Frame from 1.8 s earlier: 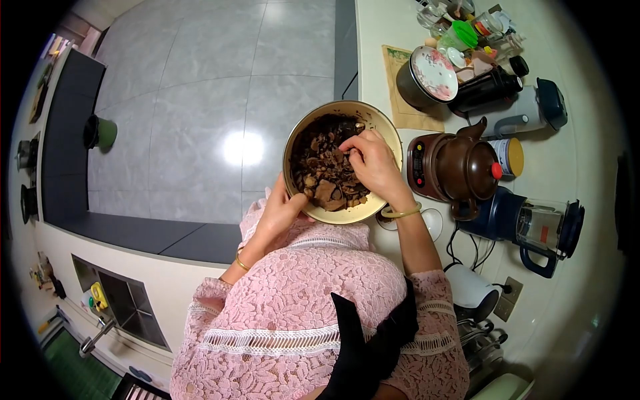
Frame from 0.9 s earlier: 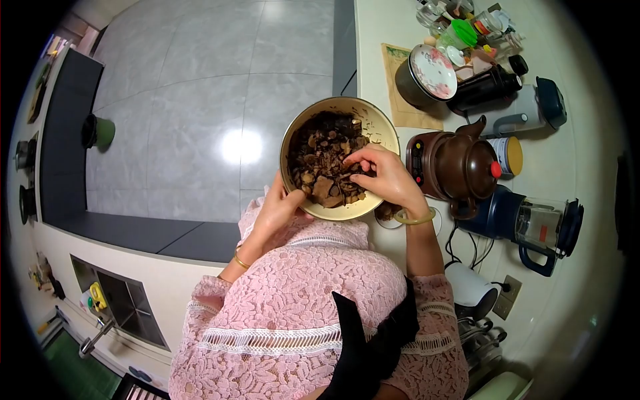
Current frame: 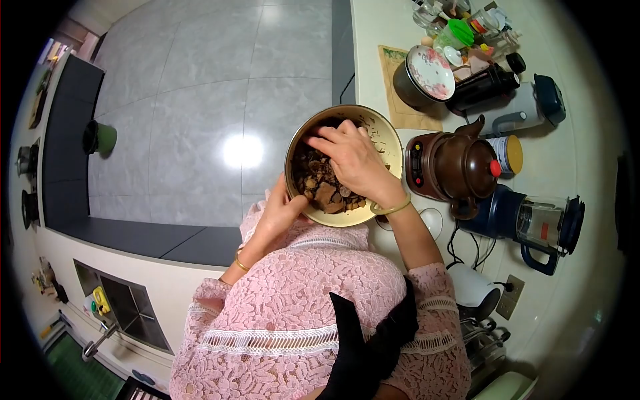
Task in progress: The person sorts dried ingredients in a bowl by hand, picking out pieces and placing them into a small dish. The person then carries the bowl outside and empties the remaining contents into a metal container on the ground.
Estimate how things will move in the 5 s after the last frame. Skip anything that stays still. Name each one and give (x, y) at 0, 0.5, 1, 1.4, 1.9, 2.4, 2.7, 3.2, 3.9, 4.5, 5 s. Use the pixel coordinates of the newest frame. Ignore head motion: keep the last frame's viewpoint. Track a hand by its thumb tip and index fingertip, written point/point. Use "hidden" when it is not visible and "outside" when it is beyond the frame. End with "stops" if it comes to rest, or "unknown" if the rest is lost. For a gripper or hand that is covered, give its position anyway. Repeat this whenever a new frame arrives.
right hand: (335, 152)/(314, 140) (365, 167)/(354, 162) (347, 148)/(332, 136) (374, 159)/(357, 153) (338, 167)/(336, 160) (348, 160)/(342, 152) (351, 157)/(348, 152) (354, 159)/(350, 153) (343, 170)/(343, 166) (349, 165)/(348, 155) (346, 170)/(347, 164)

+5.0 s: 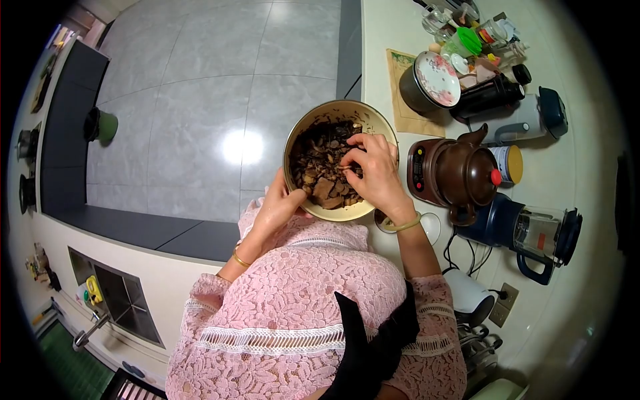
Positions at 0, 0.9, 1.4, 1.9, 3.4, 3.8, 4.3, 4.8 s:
yellow enamel bowl of dried herbs: (341, 160) (341, 159) (339, 159) (338, 160) (339, 161) (337, 160) (336, 158) (328, 153)
right hand: (350, 169)/(351, 164) (348, 159)/(348, 151) (353, 150)/(358, 149) (370, 150)/(373, 150) (367, 155)/(365, 147) (355, 164)/(356, 150) (365, 149)/(367, 145) (379, 167)/(379, 165)

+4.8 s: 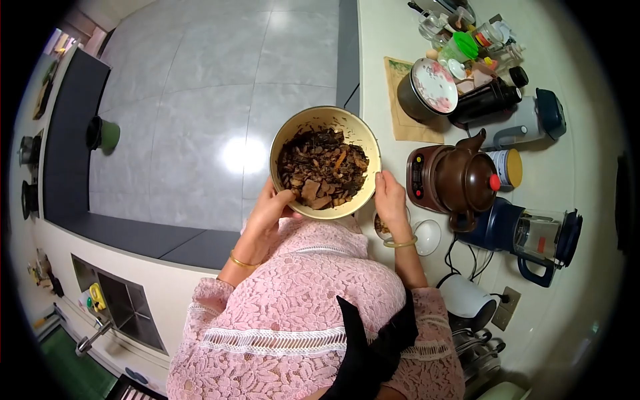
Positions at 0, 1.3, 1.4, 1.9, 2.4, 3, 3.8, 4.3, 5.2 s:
left hand: (294, 195)/(291, 175) (295, 194)/(296, 180) (294, 196)/(294, 181) (294, 195)/(292, 176) (297, 196)/(296, 179) (296, 194)/(293, 173) (294, 198)/(294, 184) (296, 198)/(294, 181) (295, 201)/(294, 188)
right hand: (377, 175)/(378, 172) (378, 182)/(380, 189) (379, 184)/(381, 193) (378, 182)/(379, 189) (377, 183)/(378, 188) (381, 181)/(379, 181) (379, 185)/(378, 190) (382, 185)/(383, 191) (363, 178)/(363, 170)

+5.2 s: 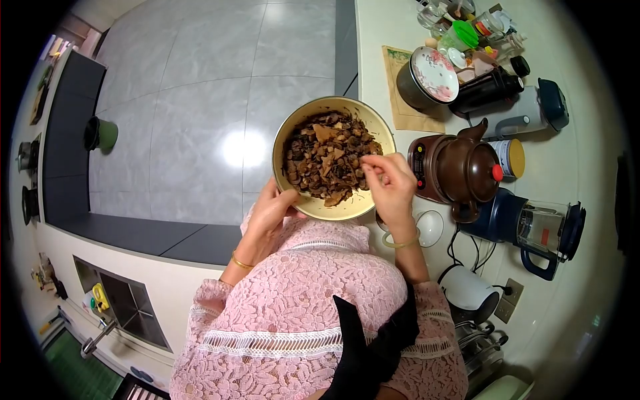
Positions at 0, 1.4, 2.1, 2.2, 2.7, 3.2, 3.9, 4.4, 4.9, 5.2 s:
left hand: (298, 194)/(297, 180) (300, 194)/(298, 173) (301, 197)/(298, 178) (301, 197)/(298, 177) (301, 195)/(299, 174) (301, 194)/(300, 176) (302, 196)/(299, 172) (305, 197)/(301, 167) stops
right hand: (367, 169)/(368, 160) (352, 168)/(351, 164) (355, 151)/(349, 138) (354, 154)/(346, 143) (357, 158)/(347, 147) (339, 190)/(325, 179) (351, 156)/(342, 139) (352, 149)/(347, 139) (352, 140)/(355, 137) (353, 147)/(354, 136)

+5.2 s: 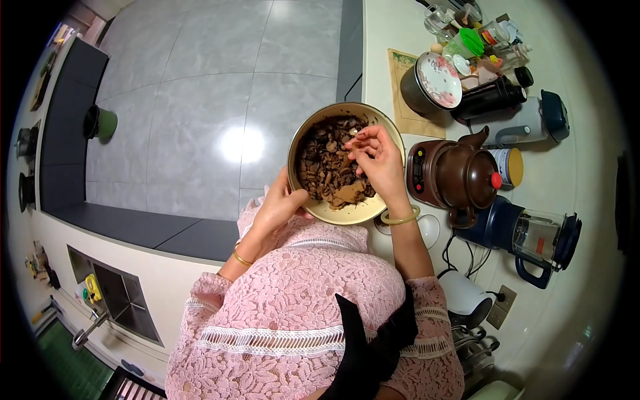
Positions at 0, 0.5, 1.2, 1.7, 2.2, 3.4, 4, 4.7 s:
right hand: (357, 147)/(358, 136) (356, 154)/(354, 147) (411, 203)/(412, 198) (406, 204)/(405, 201) (366, 145)/(368, 138) (354, 155)/(359, 151) (359, 154)/(363, 144) (359, 153)/(356, 141)

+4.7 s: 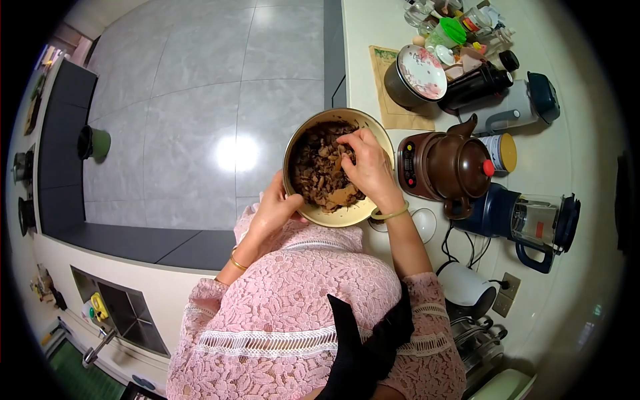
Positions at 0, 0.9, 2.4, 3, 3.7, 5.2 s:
right hand: (347, 154)/(344, 142) (353, 150)/(353, 144) (348, 156)/(345, 148) (350, 151)/(344, 152) (352, 159)/(350, 139) (401, 209)/(399, 201)

